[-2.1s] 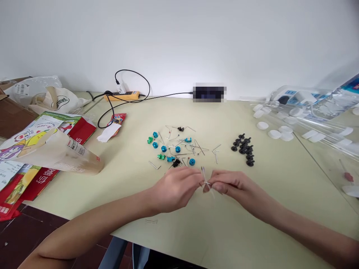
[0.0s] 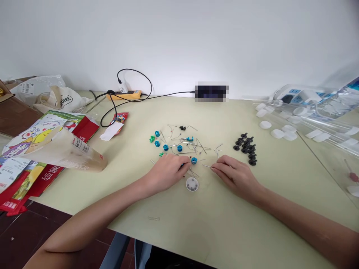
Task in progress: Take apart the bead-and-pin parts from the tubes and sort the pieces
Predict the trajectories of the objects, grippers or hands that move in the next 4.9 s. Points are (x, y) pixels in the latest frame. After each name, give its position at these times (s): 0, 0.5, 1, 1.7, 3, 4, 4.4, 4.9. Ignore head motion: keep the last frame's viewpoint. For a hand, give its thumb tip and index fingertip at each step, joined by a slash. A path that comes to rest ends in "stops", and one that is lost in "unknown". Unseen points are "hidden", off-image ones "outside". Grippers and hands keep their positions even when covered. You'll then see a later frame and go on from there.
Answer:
blue metal bead: hidden (179, 145) (166, 134) (148, 140) (151, 142) stops
black metal bead: (183, 128) (183, 128) (183, 128) (183, 128) (203, 161) (204, 156) (204, 158) (199, 182)
silver hex key: (208, 166) hidden hidden hidden (214, 158) (214, 163) (214, 162) (208, 177)
left hand: (192, 164)/(186, 174) (183, 146)/(183, 146) (171, 135)/(169, 134) (154, 132)/(148, 135) (211, 154)/(218, 164) (210, 160)/(211, 156) (212, 164)/(216, 163) (209, 171)/(205, 185)
right hand: (217, 170)/(214, 171) (214, 173)/(211, 175) (213, 176)/(209, 179) (218, 171)/(214, 174) (218, 159)/(214, 168) (220, 164)/(217, 175) (222, 161)/(218, 173) (220, 185)/(214, 185)

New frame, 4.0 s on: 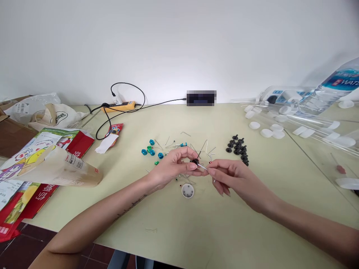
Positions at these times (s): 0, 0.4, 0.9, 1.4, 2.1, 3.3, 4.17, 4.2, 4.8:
black metal bead: (195, 161) (195, 164) (191, 188) (184, 183) hidden hidden hidden hidden hidden
silver hex key: (204, 168) (204, 167) (200, 183) (204, 184) (206, 194) (205, 189) (201, 191) (201, 189) (207, 189)
left hand: (200, 166)/(201, 161) (203, 170)/(206, 167) (199, 176)/(197, 191) (194, 183)/(197, 190) (197, 200)/(202, 202) (191, 196)/(199, 193) (193, 203)/(202, 197) (194, 199)/(201, 195) (191, 195)/(199, 193)
right hand: (210, 169)/(208, 180) (211, 166)/(209, 178) (211, 189)/(206, 190) (209, 184)/(218, 199) (207, 181)/(221, 201) (209, 174)/(219, 203) (205, 185)/(206, 204) (207, 186)/(206, 202) (210, 172)/(221, 202)

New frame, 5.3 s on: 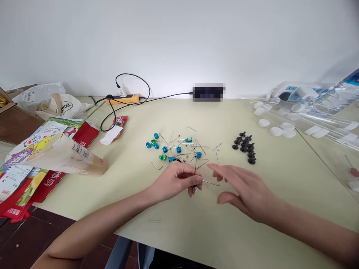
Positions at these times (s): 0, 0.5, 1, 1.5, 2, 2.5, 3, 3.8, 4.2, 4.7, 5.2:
black metal bead: (195, 186) (185, 179) (181, 158) (185, 159) (188, 161) stops
blue metal bead: (188, 140) (188, 140) (188, 140) (188, 140) (190, 140) (179, 118) (201, 173) (199, 172) (199, 190) stops
silver hex key: (211, 182) (209, 169) (209, 159) (210, 157) (212, 157) (212, 156) (211, 160) (209, 175) (208, 186) (215, 185) (211, 185)
left hand: (204, 179)/(203, 190) (195, 181)/(198, 187) (189, 162)/(186, 156) (189, 157)/(183, 157) (189, 141)/(189, 137) (182, 120)/(183, 116) (206, 177)/(211, 174) (205, 179)/(203, 172) (209, 183)/(208, 190) (198, 190)/(205, 186) (207, 179)/(209, 189)
right hand: (218, 188)/(208, 181) (213, 172)/(219, 185) (215, 160)/(216, 172) (215, 161)/(215, 172) (217, 160)/(216, 170) (217, 159)/(215, 169) (216, 163)/(208, 166) (214, 176)/(209, 186) (215, 188)/(215, 200) (219, 165)/(223, 195) (223, 189)/(210, 181)

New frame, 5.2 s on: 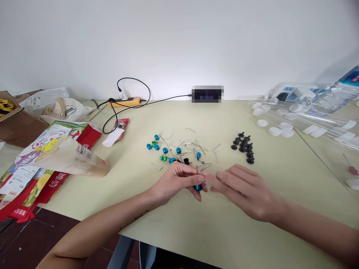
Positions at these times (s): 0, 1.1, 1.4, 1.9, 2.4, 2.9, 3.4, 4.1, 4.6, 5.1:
blue metal bead: (198, 187) (196, 184) (196, 183) (195, 187) (190, 181) (186, 176) (183, 171) (183, 153) (208, 159) (224, 133)
silver hex key: (209, 183) (208, 176) (211, 180) (205, 182) (208, 175) (204, 168) hidden hidden hidden hidden
left hand: (205, 177)/(207, 188) (197, 180)/(203, 179) (203, 175)/(204, 184) (204, 178)/(204, 190) (200, 178)/(203, 181) (197, 170)/(192, 179) (193, 169)/(192, 180) (188, 155)/(192, 145) (206, 159)/(206, 146) (199, 152)/(197, 154)
right hand: (220, 187)/(208, 180) (212, 174)/(212, 193) (217, 184)/(205, 177) (216, 188)/(206, 189) (213, 177)/(209, 188) (215, 168)/(209, 169) (209, 167)/(203, 157) (216, 157)/(208, 157) (213, 155)/(210, 159) (229, 129)/(225, 128)

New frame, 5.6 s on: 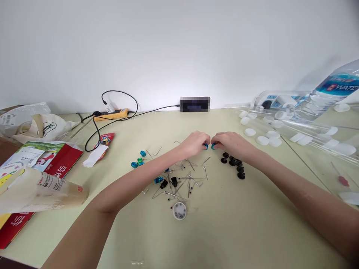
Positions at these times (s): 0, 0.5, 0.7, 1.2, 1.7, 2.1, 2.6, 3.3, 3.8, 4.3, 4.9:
blue metal bead: (134, 164) (134, 164) (134, 164) (134, 164) (134, 164) (134, 164) (134, 164) (132, 165) (141, 163) (201, 153) (200, 151)
blue metal bead: (143, 153) (143, 153) (143, 153) (147, 145) (207, 144) (209, 144) (208, 144) (207, 144) (207, 144) hidden hidden
blue metal bead: (166, 167) (166, 167) (166, 167) (165, 163) (214, 145) (215, 143) (214, 143) (212, 143) (212, 143) hidden hidden
blue metal bead: (151, 168) (151, 168) (151, 168) (151, 168) (151, 168) (151, 168) (151, 168) (168, 160) (181, 154) (214, 150) (214, 145)
green metal bead: (140, 161) (140, 161) (140, 161) (140, 161) (140, 161) (140, 161) (140, 161) (142, 161) (143, 160) (169, 160) (213, 160)
left hand: (205, 146)/(209, 148) (170, 138)/(172, 138) (149, 146)/(148, 143) (151, 147)/(150, 146) (206, 150)/(209, 142) (207, 147)/(209, 148) (146, 145)/(150, 142) (139, 167)/(138, 167) (147, 161)/(149, 161) (210, 153)/(206, 156) (203, 157)/(205, 151)
right hand: (216, 144)/(214, 147) (215, 138)/(212, 142) (204, 148)/(199, 150) (166, 165)/(169, 166) (216, 150)/(219, 151) (215, 147)/(216, 148) (204, 148)/(202, 146) (142, 169)/(140, 166) (181, 155)/(180, 156) (216, 151)/(217, 154) (217, 149)/(213, 145)

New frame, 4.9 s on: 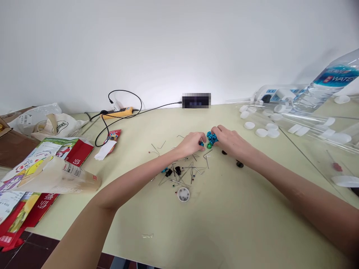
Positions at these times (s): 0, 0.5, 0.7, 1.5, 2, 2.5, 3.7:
blue metal bead: (201, 143) (208, 142) (210, 142) hidden hidden hidden hidden
black metal bead: (178, 170) (178, 170) (178, 170) (178, 170) (178, 170) (180, 158) (220, 148)
blue metal bead: (164, 170) (164, 170) (164, 170) (164, 170) (164, 170) (165, 168) (213, 148)
left hand: (205, 149)/(207, 144) (211, 148)/(210, 145) (212, 150)/(211, 141) (185, 148)/(184, 147) (158, 173)/(158, 167) (163, 169)/(161, 170) (211, 151)/(214, 148)
right hand: (218, 141)/(214, 137) (220, 138)/(217, 138) (221, 142)/(220, 144) (214, 155)/(209, 156) (187, 161)/(185, 163) (181, 159)/(178, 159) (224, 147)/(224, 149)

